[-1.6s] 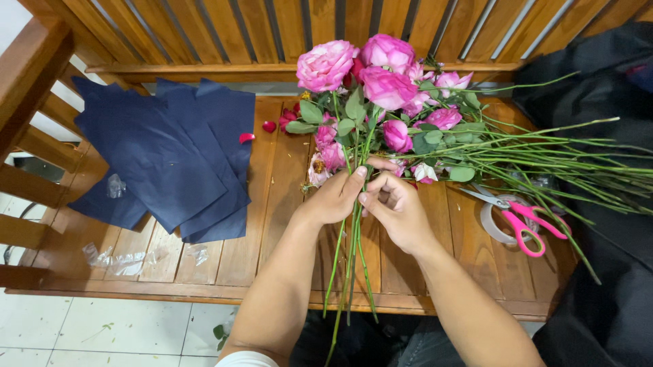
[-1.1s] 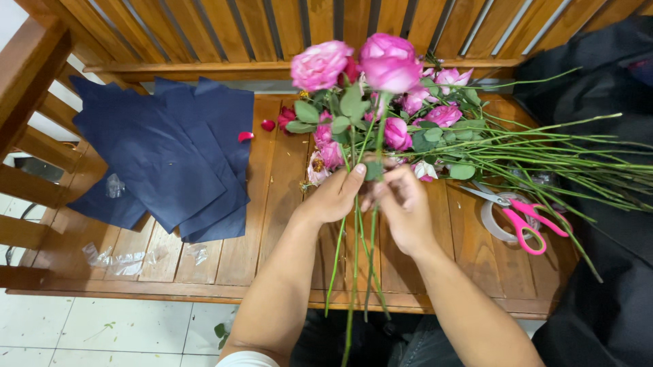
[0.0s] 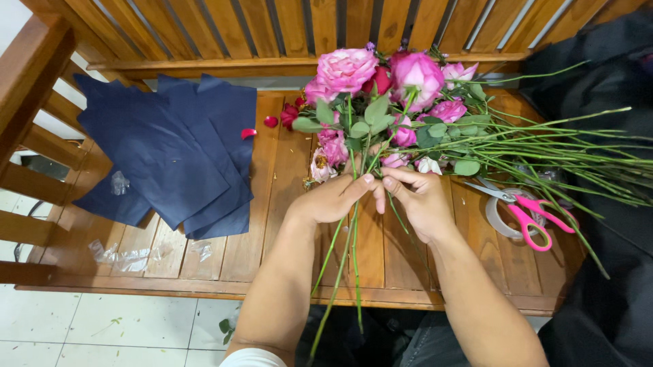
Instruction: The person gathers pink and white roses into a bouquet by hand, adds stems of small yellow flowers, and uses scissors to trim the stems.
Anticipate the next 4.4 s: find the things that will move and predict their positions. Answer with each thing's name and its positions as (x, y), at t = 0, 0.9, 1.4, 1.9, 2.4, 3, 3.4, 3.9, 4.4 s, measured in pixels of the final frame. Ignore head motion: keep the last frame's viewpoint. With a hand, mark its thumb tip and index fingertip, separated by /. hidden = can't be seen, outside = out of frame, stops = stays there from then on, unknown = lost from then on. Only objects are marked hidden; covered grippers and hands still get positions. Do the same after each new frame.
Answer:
bouquet of roses: (362, 143) (364, 141) (363, 140) (364, 138) (364, 136) (365, 137) (366, 136) (355, 138) (345, 139)
left hand: (382, 172)/(391, 192) (389, 172)/(396, 193) (374, 162)/(386, 162) (377, 163)/(396, 169) (377, 163)/(395, 182) (375, 161)/(397, 173) (384, 157)/(401, 159) (348, 137)/(345, 125) (331, 131)/(333, 122)
right hand: (383, 180)/(379, 169) (381, 186)/(375, 176) (375, 194)/(370, 176) (371, 194)/(368, 175) (371, 194)/(367, 176) (368, 199)/(350, 194) (367, 197)/(361, 202) (362, 199)/(353, 204) (356, 204)/(346, 209)

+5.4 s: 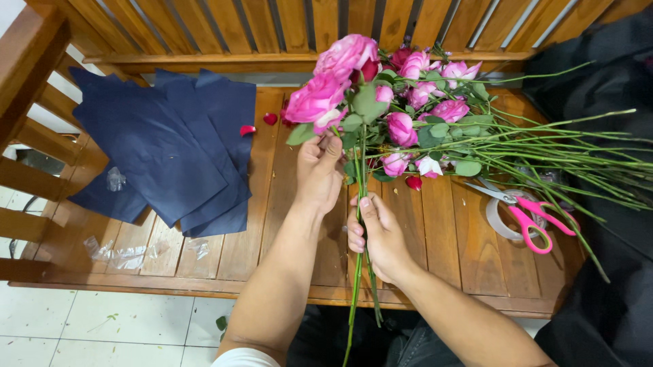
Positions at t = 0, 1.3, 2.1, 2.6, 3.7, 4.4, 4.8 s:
bouquet of roses: (357, 141) (373, 132) (330, 114) (330, 118) (336, 117) (346, 116) (345, 118)
long-stemmed pink rose: (402, 129) (402, 129) (402, 129) (404, 113) (481, 90) (381, 56) (378, 52)
left hand: (335, 137)/(332, 131) (381, 168)/(395, 172) (338, 141)/(356, 141) (338, 141)/(362, 138) (343, 143)/(363, 150) (344, 142)/(360, 154) (348, 145)/(357, 136)
right hand: (366, 199)/(351, 204) (376, 188)/(361, 204) (465, 133)/(455, 127) (488, 115)/(478, 112) (513, 34)/(532, 28) (358, 132)/(359, 121) (355, 130)/(356, 119)

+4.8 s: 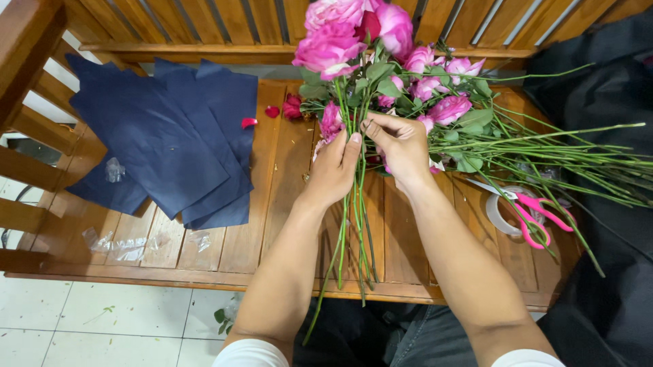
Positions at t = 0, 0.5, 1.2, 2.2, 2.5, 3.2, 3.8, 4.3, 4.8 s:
bouquet of roses: (354, 110) (356, 111) (350, 110) (323, 107) (324, 108) (326, 108) (320, 106) stops
sprig of small yellow flowers: hidden hidden hidden (457, 156) (457, 151) (447, 127) (452, 128) (456, 115) (497, 95)
left hand: (356, 137)/(365, 128) (360, 136)/(376, 146) (353, 131)/(367, 143) (330, 125)/(344, 134) (330, 125)/(344, 134) (332, 125)/(346, 135) (326, 124)/(341, 132) stops
right hand: (364, 122)/(365, 111) (365, 120)/(359, 122) (361, 167)/(363, 164) (412, 158)/(418, 120) (427, 163)/(435, 127) (458, 131)/(455, 131) (462, 134)/(460, 130) (486, 133)/(476, 119) (527, 130)/(525, 116)

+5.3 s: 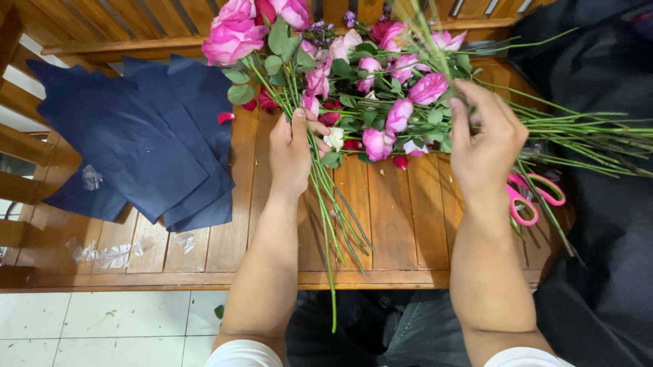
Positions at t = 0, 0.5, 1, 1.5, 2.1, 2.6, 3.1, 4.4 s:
bouquet of roses: (289, 92) (294, 93) (292, 94) (287, 95) (291, 96) (346, 105) stops
sprig of small yellow flowers: (439, 63) (372, 91) (314, 118) (309, 128) (326, 120) (361, 125) (359, 119) hidden
left hand: (296, 112)/(313, 119) (302, 113)/(318, 120) (301, 112)/(321, 121) (304, 114)/(320, 119) (297, 114)/(313, 119) (351, 135)/(364, 140) (356, 136)/(368, 150) (351, 133)/(353, 117)
right hand: (461, 99)/(456, 80) (399, 141)/(388, 106) (335, 189)/(330, 157) (331, 198)/(319, 150) (348, 171)/(337, 130) (363, 143)/(362, 122) (368, 142)/(361, 118) (357, 143)/(360, 120)

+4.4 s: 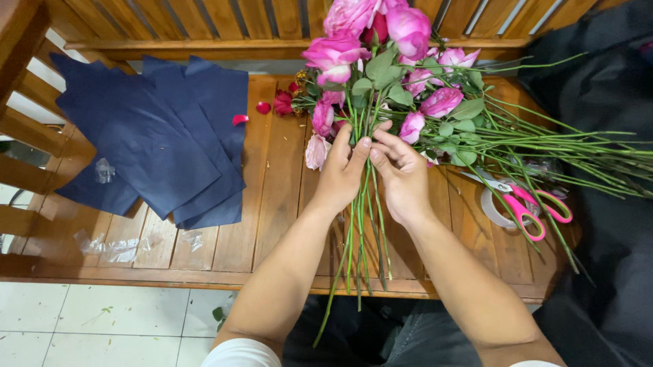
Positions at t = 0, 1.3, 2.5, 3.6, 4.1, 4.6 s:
bouquet of roses: (367, 112) (322, 101) (312, 98) (318, 99) (316, 98) (320, 101)
long-stemmed pink rose: (412, 127) (412, 127) (416, 131) (446, 172) (584, 149) (546, 114)
left hand: (367, 140)/(369, 125) (328, 119)/(330, 114) (322, 114)/(323, 116) (327, 116)/(325, 121) (325, 116)/(324, 112) (331, 119)/(332, 117)
right hand: (371, 150)/(375, 128) (444, 146)/(445, 137) (499, 151)/(477, 143) (482, 128)/(476, 130) (537, 153)/(516, 142) (480, 154)/(476, 138)

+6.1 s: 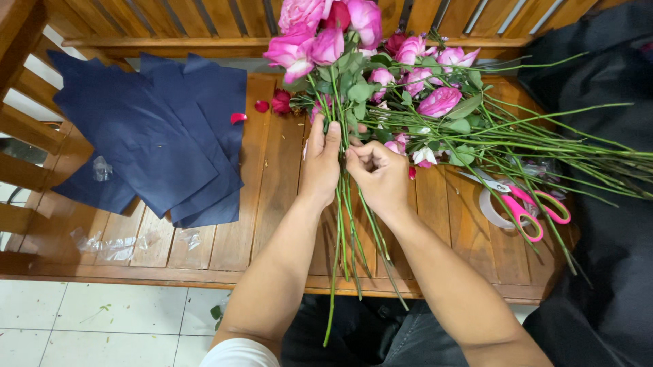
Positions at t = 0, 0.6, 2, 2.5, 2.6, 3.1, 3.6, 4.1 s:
bouquet of roses: (335, 104) (322, 102) (278, 101) (264, 101) (265, 99) (290, 101) (298, 99) (330, 105)
long-stemmed white rose: (346, 144) (346, 144) (346, 144) (346, 144) (345, 141) (371, 94) (489, 75) (349, 81)
left hand: (339, 123)/(325, 110) (330, 121)/(333, 110) (289, 113)/(294, 105) (275, 111)/(278, 103) (275, 112)/(279, 104) (300, 115)/(284, 107) (309, 114)/(308, 104) (336, 127)/(333, 108)
right hand: (350, 152)/(348, 150) (401, 130)/(397, 132) (402, 134)/(407, 125) (379, 157)/(379, 152) (376, 150)/(374, 145) (392, 102)/(387, 97) outside (354, 84)/(346, 79)

